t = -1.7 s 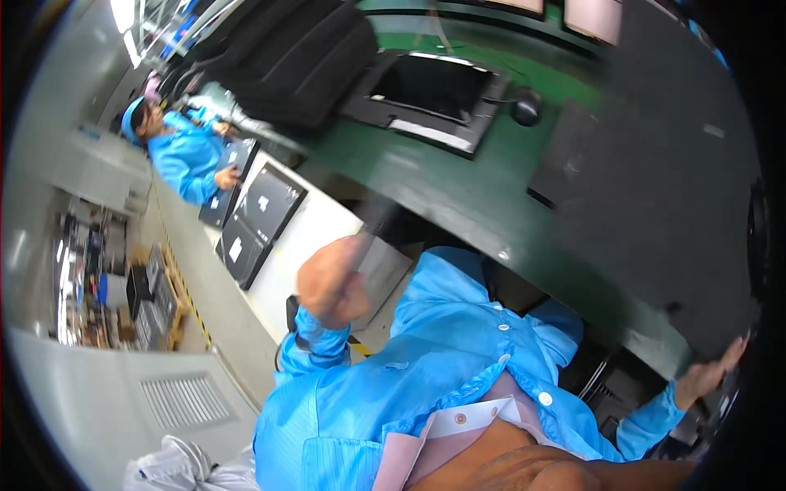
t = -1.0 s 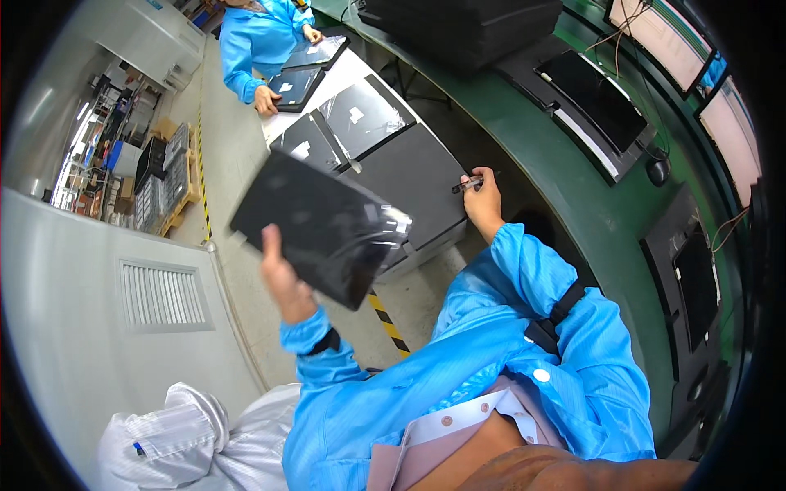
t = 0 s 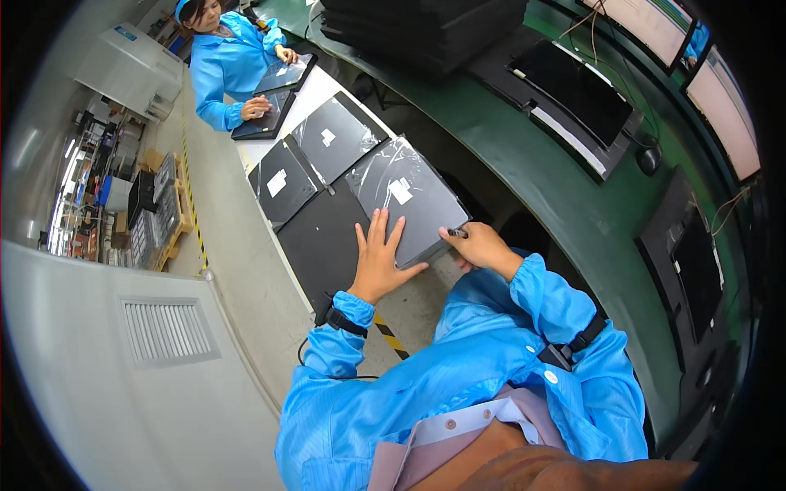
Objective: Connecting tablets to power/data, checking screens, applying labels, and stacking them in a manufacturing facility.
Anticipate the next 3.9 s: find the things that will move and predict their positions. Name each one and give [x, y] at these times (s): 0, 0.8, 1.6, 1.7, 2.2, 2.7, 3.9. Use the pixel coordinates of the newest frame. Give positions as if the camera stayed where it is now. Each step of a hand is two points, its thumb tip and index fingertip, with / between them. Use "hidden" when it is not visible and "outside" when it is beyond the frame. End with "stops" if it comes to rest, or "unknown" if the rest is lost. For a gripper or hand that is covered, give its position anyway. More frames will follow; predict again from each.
gray tablet in protective film: [405, 200] [399, 181] [383, 177] stops
black pen: [456, 232] [482, 256] [614, 244] stops
gray tablet in protective film: [571, 92] [571, 92] [571, 92] [567, 89] [556, 78] [305, 223] [316, 227]
cable with black plug: [628, 135] hidden [623, 137] [616, 136] [622, 108] [625, 167] [625, 167]
left hand: [424, 269]/[403, 219] [406, 239]/[389, 207] [579, 157]/[574, 113] [576, 156]/[571, 117] [551, 97]/[570, 84] [273, 221]/[280, 213] [321, 215]/[299, 215]
right hand: [441, 232]/[454, 243] [466, 256]/[474, 240] [620, 149]/[625, 144] [615, 144]/[621, 139] [624, 117]/[631, 99] [647, 139]/[658, 132] [635, 149]/[644, 143]

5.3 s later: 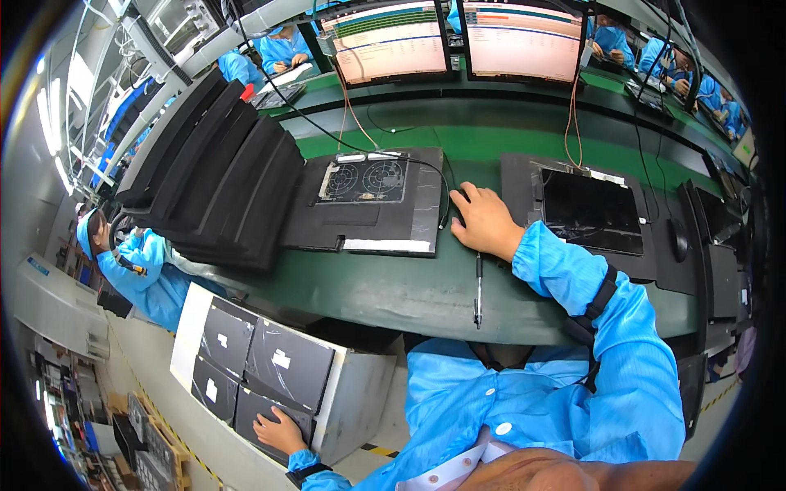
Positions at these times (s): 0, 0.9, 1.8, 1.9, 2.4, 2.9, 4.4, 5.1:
gray tablet with glossy black screen: hidden hidden hidden hidden [725, 214] [711, 214] [352, 383] [392, 375]
cable with black plug: [443, 222] [443, 222] [443, 222] [443, 222] [443, 222] [443, 222] [439, 246] [409, 335]
left hand: [272, 409]/[257, 416] [271, 410]/[256, 416] [269, 410]/[253, 417] [267, 415]/[251, 420] [401, 307]/[406, 294] [419, 268]/[406, 240] [345, 402]/[342, 377] [372, 399]/[372, 379]
right hand: [455, 221]/[454, 192] [462, 207]/[461, 184] [457, 207]/[458, 183] [454, 209]/[456, 185] [558, 263]/[558, 239] [694, 241]/[706, 228] [457, 250]/[454, 239] [432, 325]/[417, 322]

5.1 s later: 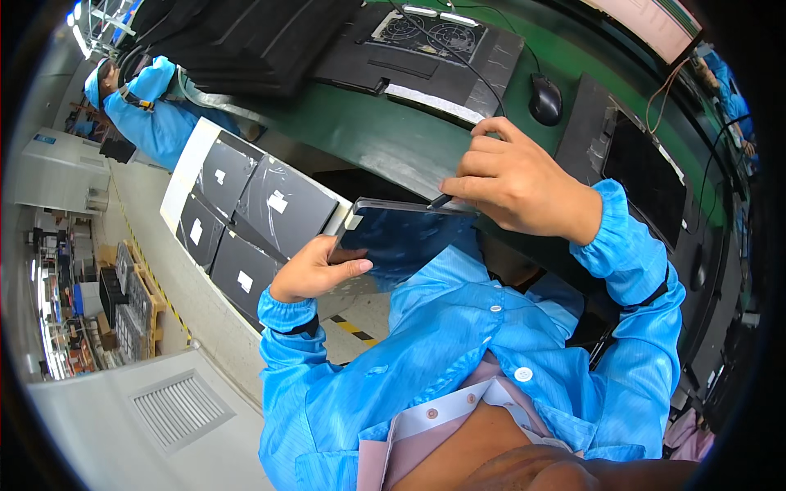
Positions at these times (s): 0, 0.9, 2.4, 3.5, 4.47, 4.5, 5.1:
black pen: [519, 190] [519, 190] [502, 196] [303, 160] [253, 262] [254, 262] [360, 213]
gray tablet with glossy black screen: [405, 243] [416, 204] [437, 46] stops
cable with black plug: [440, 201] [457, 162] [508, 70] stops
left hand: [367, 267]/[372, 245] [365, 226]/[376, 199] [396, 66]/[373, 37] [303, 305]/[258, 294] [300, 303]/[264, 296] [300, 303]/[264, 295] [291, 297]/[254, 289]
right hand: [468, 200]/[453, 190] [470, 196]/[474, 190] [500, 195]/[489, 184] [290, 172]/[298, 174] [252, 275]/[252, 271] [252, 275]/[252, 270] [357, 222]/[348, 203]

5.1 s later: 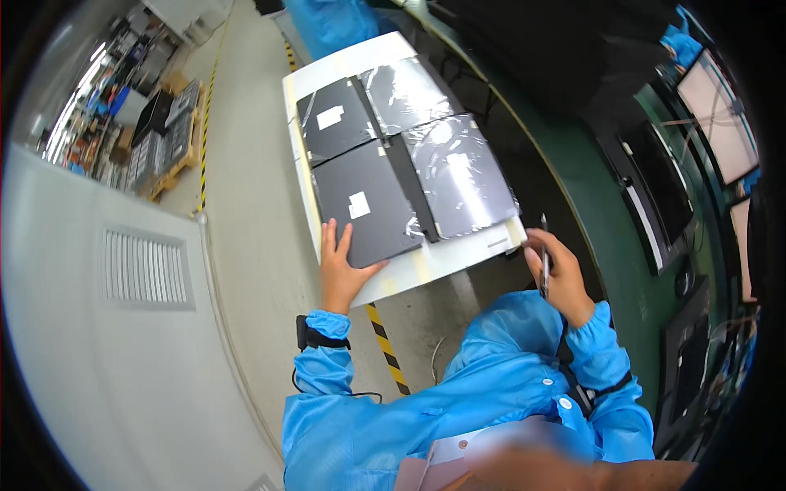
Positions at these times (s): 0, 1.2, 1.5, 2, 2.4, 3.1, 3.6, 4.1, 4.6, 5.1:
black pen: [544, 255] [657, 305] stops
black foam sheet: hidden outside hidden [588, 305] [428, 233] [447, 220] [495, 291] stops
gray tablet in protective film: [690, 366] [690, 366] [690, 366] [690, 366] [690, 366] [690, 366] [690, 366] [715, 320] [400, 221] [407, 202]
black foam tray holding two tablets: hidden [712, 386] [712, 386] [712, 386] [712, 386] [712, 386] [712, 386] [712, 386] [715, 348] [713, 312]
left hand: [382, 262]/[350, 226] [639, 324]/[641, 324] [630, 374]/[643, 352] [407, 260]/[424, 232] [325, 238]/[293, 232] [434, 279]/[426, 216] [645, 381]/[682, 363] [684, 347]/[701, 342] [380, 199]/[384, 199] [389, 184]/[373, 175]
right hand: [526, 257]/[530, 234] outside outside [602, 392]/[619, 371] [505, 313]/[510, 287] [670, 408]/[678, 399] [677, 419]/[681, 418] unknown

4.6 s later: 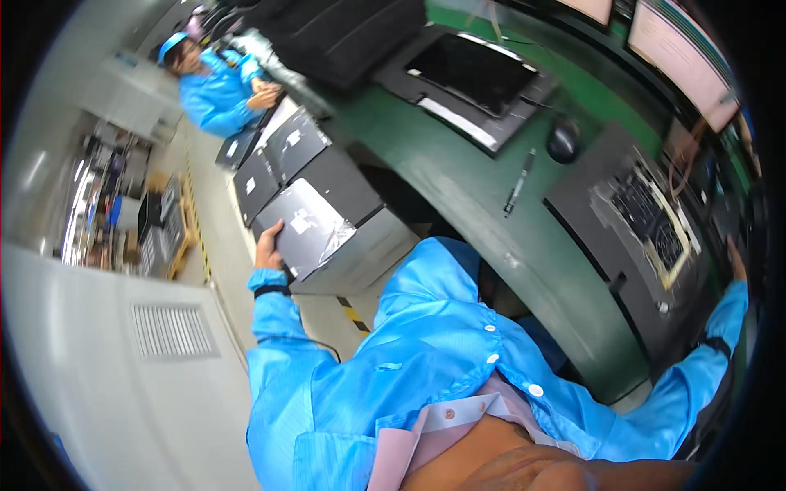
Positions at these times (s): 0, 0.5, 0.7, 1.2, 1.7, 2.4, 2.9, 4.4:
gray tablet in protective film: [303, 228] [314, 214] [335, 193] [328, 197] stops
cable with white plug: [664, 307] [664, 307] [664, 307] [664, 307] [664, 307] [664, 307] [664, 307] [559, 253]
black foam tray holding two tablets: [712, 205] [688, 169] [702, 195] hidden hidden hidden hidden hidden
gray tablet with smudged black screen: [660, 461] [660, 461] [660, 461] [660, 463] [661, 465] [590, 293] [507, 202] [535, 198]
left hand: [282, 218]/[288, 218] [294, 207]/[285, 205] [324, 180]/[309, 172] [415, 163]/[416, 148] [494, 208]/[505, 196] [559, 299]/[579, 287] [475, 221]/[489, 202] [499, 212]/[517, 208]
right hand: [740, 237]/[734, 235] [727, 239]/[721, 233] [732, 254]/[727, 252] unknown

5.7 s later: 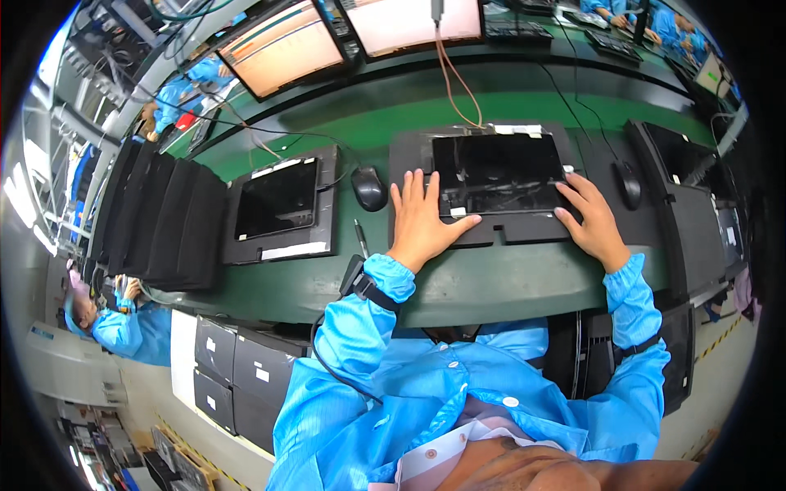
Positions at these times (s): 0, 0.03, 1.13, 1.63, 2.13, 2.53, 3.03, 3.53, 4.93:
black pen: [361, 238] [361, 238] [361, 238] [361, 238] [361, 238] [361, 238] [361, 238] [359, 233] [251, 332]
left hand: [473, 221]/[432, 171] [473, 222]/[433, 172] [460, 219]/[441, 173] [480, 218]/[452, 169] [335, 278]/[327, 255] [324, 295]/[314, 288] [313, 382]/[278, 383] [306, 375]/[274, 379] [291, 383]/[259, 388]
right hand: [564, 216]/[566, 187] [562, 214]/[564, 186] [550, 217]/[558, 187] [585, 197]/[592, 177] [605, 181]/[606, 170] [482, 276]/[467, 270] [419, 299]/[395, 293] [394, 252]/[369, 249] [245, 344]/[246, 341]

